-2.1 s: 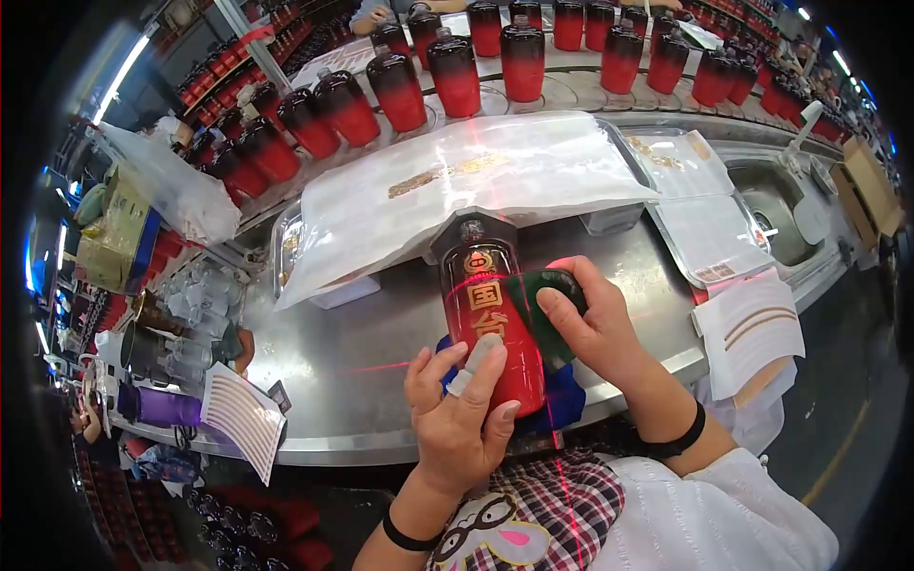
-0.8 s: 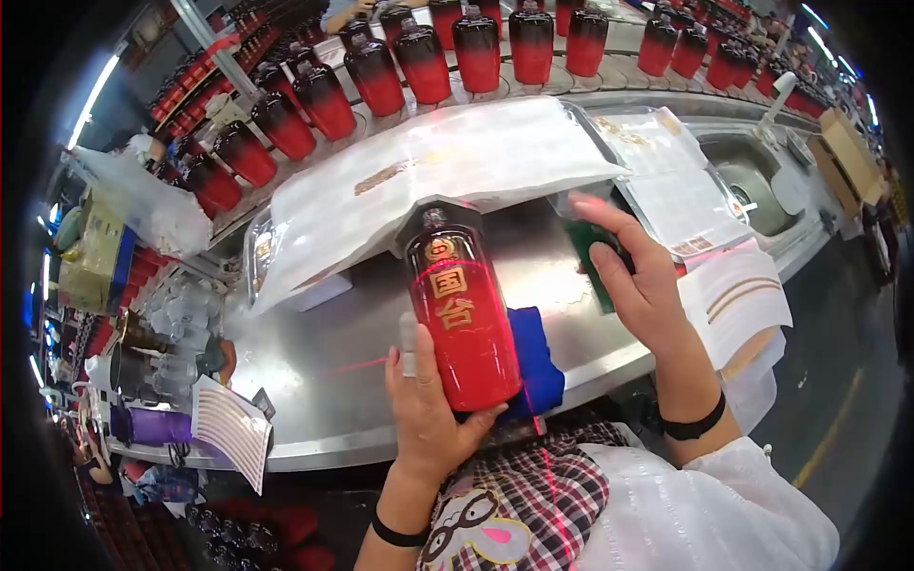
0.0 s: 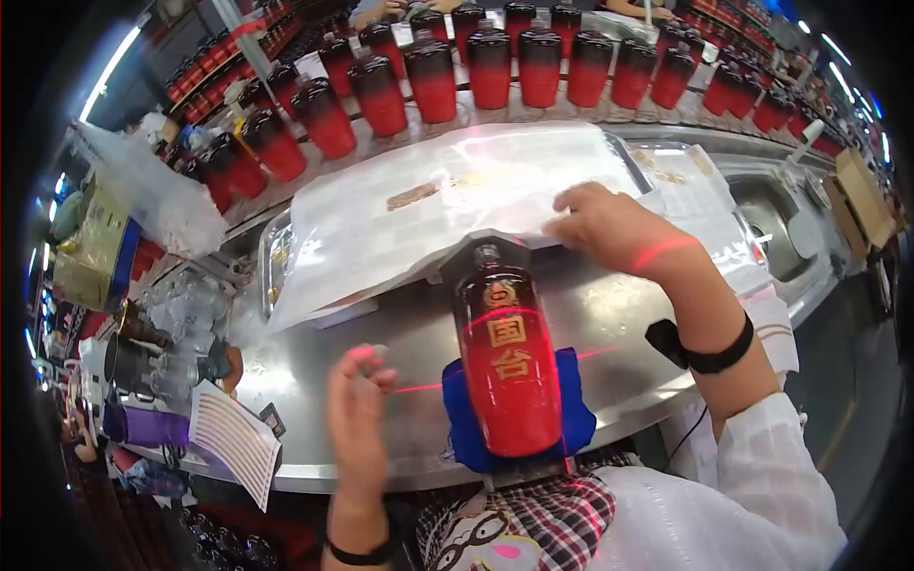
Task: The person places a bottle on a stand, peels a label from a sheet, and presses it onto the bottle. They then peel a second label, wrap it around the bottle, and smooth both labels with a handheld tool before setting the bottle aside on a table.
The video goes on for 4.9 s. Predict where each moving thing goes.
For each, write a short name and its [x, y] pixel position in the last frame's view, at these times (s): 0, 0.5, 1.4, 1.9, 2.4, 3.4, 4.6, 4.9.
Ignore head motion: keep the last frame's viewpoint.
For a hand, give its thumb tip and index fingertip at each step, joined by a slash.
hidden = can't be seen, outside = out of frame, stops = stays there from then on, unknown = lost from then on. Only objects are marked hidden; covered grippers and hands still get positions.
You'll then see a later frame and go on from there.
large white backing paper: [450, 193] [426, 201] [368, 242] [376, 233] [395, 227] [496, 188] [630, 59] [642, 145]
sheet of gold band labels: hidden hidden hidden [315, 248] [318, 239] [463, 192] stops
left hand: [365, 382]/[365, 347] [336, 299]/[341, 290] [330, 267]/[342, 259] [329, 268]/[344, 261] [329, 266]/[339, 257] [347, 360]/[358, 364] [404, 393]/[412, 393] [413, 400]/[421, 399]
right hand: [578, 239]/[556, 236] [596, 256]/[566, 247] [327, 267]/[336, 247] [325, 246]/[337, 239] [338, 231]/[340, 226] [475, 176]/[419, 194] outside [631, 73]/[624, 66]

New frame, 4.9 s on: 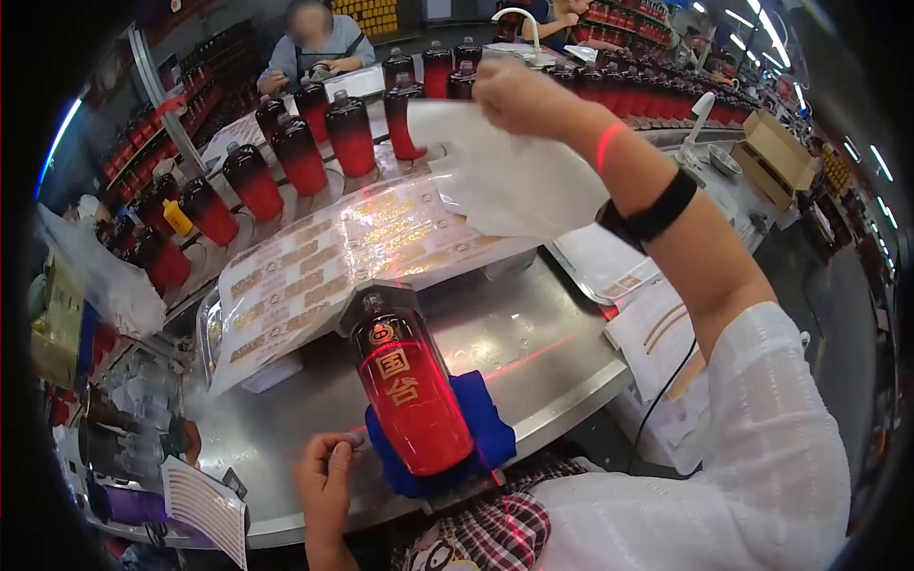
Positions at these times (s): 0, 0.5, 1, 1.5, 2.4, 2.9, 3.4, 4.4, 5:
large white backing paper: [507, 171] [616, 153] [754, 373] hidden hidden hidden hidden hidden hidden
white plastic water scoop: hidden hidden [730, 211] [725, 198] [710, 200] [670, 179] [532, 173] [360, 218] [282, 271]
left hand: [342, 442]/[350, 441] [347, 431]/[356, 432] [345, 418]/[356, 423] [316, 443]/[317, 434] [353, 397]/[345, 388] [353, 433]/[358, 431] [361, 437]/[370, 431] [376, 444]/[373, 434] [377, 443]/[373, 434]
right hand: [490, 106]/[486, 101] [711, 128]/[702, 118] [766, 406]/[763, 408] [724, 217]/[725, 200] [706, 220]/[704, 211] [682, 196]/[689, 187] [564, 179]/[568, 162] [415, 213]/[407, 193] [342, 251]/[326, 233]

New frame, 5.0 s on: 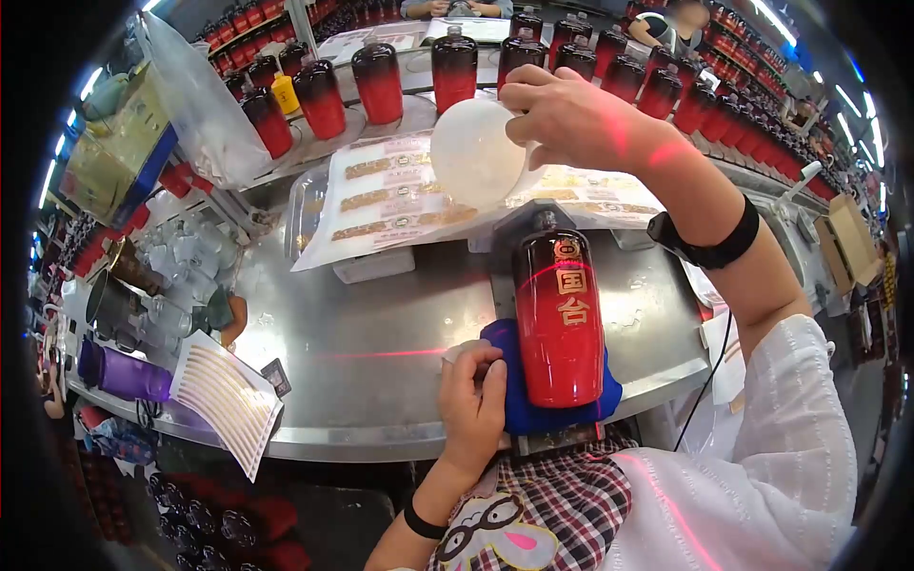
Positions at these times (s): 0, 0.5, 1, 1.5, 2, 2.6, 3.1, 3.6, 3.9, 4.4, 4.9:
white plastic water scoop: [478, 151] [492, 154] [677, 170] [664, 129] [728, 165] [741, 189] [736, 178] stops
right hand: [537, 161]/[528, 137] [558, 163]/[556, 141] [712, 193]/[712, 175] [686, 156]/[684, 142] [741, 183]/[750, 178] [745, 195]/[754, 201] [692, 170]/[673, 162] [651, 196]/[621, 190] [648, 225]/[632, 211] [649, 229]/[648, 226] [695, 190]/[693, 189]

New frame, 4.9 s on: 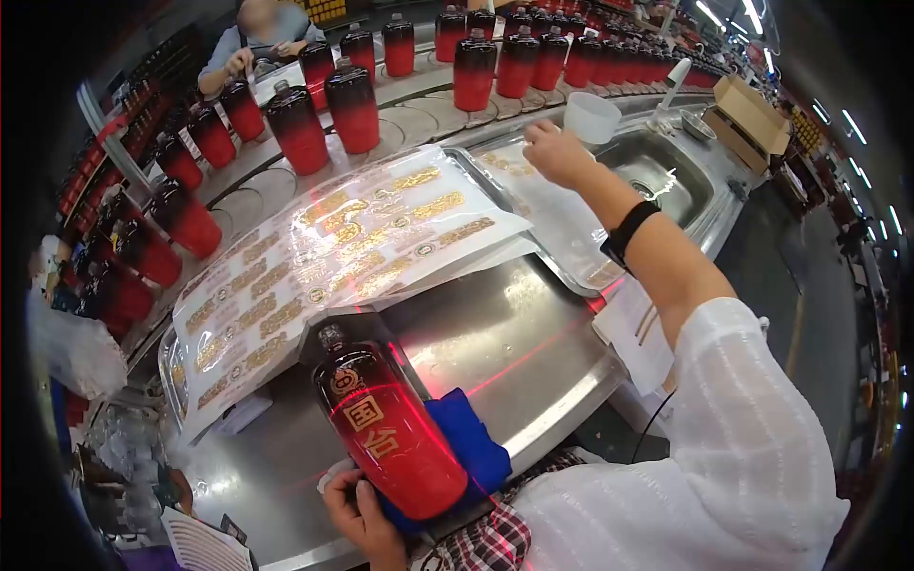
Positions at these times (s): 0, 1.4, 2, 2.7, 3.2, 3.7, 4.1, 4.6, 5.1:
small clear label with gold text: hidden [409, 514] [433, 520] [421, 502] [426, 494] stops
left hand: [360, 483]/[360, 474] [399, 519]/[400, 511] [419, 523]/[412, 521] [390, 496]/[357, 469] [400, 490]/[345, 445] [407, 497]/[347, 445] [405, 502]/[345, 443] [389, 505]/[345, 444] [401, 501]/[347, 444]
right hand: [538, 161]/[535, 161] [442, 506]/[435, 505] [452, 523]/[430, 513] [438, 475]/[444, 464] [439, 475]/[453, 444] stops

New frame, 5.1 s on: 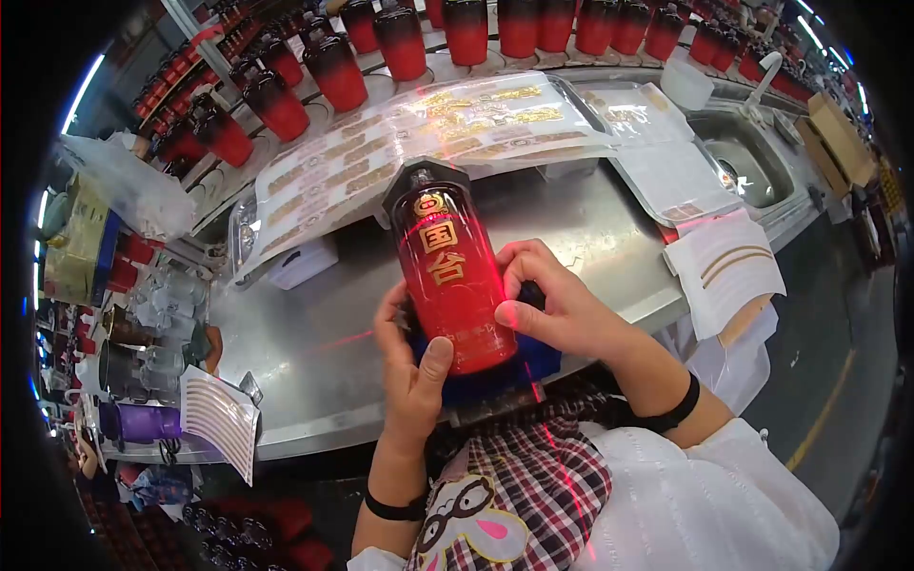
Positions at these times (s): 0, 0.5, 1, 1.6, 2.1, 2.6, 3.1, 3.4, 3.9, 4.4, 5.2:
dark green squeegee: [531, 295] [559, 270] [524, 311] [546, 289] [476, 351] [531, 322] hidden hidden hidden hidden [656, 203]
gold band label with round emblem: hidden hidden hidden hidden hidden [516, 145] [516, 145] [516, 145] [532, 145] [541, 127] [533, 261]
left hand: [446, 338]/[407, 280] [447, 337]/[406, 281] [446, 339]/[409, 284] [459, 373]/[420, 328] [465, 369]/[406, 320] [484, 378]/[459, 335] [495, 365]/[445, 307] [486, 367]/[425, 312] [484, 366]/[420, 312] [486, 373]/[427, 310] [499, 287]/[499, 283]
right hand: [495, 327]/[513, 298] [525, 287]/[539, 251] [516, 328]/[517, 307] [532, 306]/[537, 285] [497, 394]/[489, 382] [522, 322]/[524, 308] [647, 180]/[613, 163] [594, 140]/[572, 141] [590, 132]/[618, 136] [570, 97]/[577, 90] [593, 227]/[614, 212]

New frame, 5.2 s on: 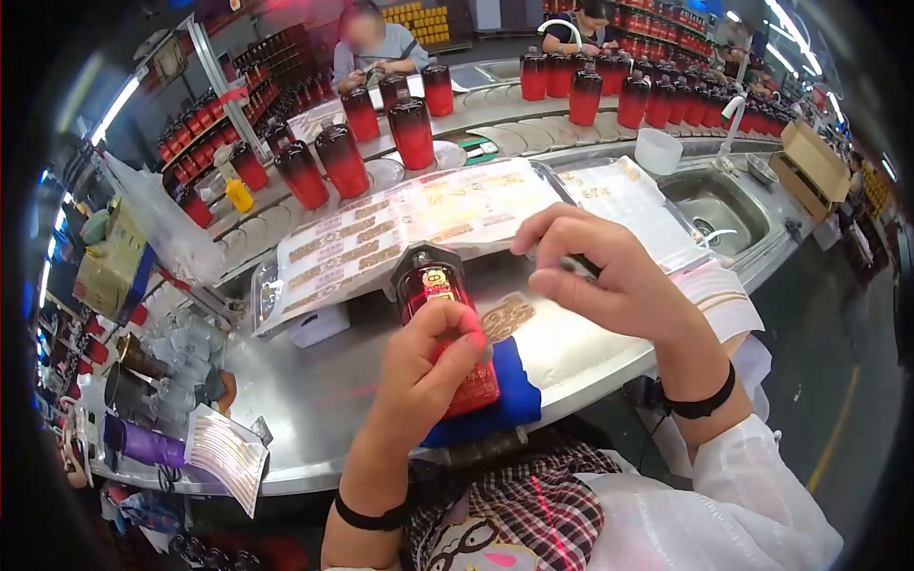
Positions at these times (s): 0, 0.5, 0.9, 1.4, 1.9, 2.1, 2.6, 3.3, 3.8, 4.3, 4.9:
dark green squeegee: [583, 266] [607, 299] [574, 333] [564, 332] [559, 333] [559, 333] [556, 335] [557, 335] [556, 337] hidden hidden
gold band label with round emblem: [503, 318] [499, 348] [480, 361] [473, 351] [472, 352] [473, 353] [472, 352] [472, 355] [471, 354] [461, 360] [459, 358]
left hand: [476, 336]/[476, 333] [445, 389]/[441, 391] [432, 376]/[426, 386] [419, 359]/[412, 374] stops
right hand: [537, 288]/[553, 276] [563, 313]/[575, 309] [542, 339]/[549, 337] [534, 334]/[537, 333] [531, 337]/[535, 337] [529, 336]/[533, 337] [527, 338]/[535, 340] [527, 340]/[534, 341] [526, 340]/[533, 342] [505, 360]/[496, 318] [491, 383]/[471, 340]

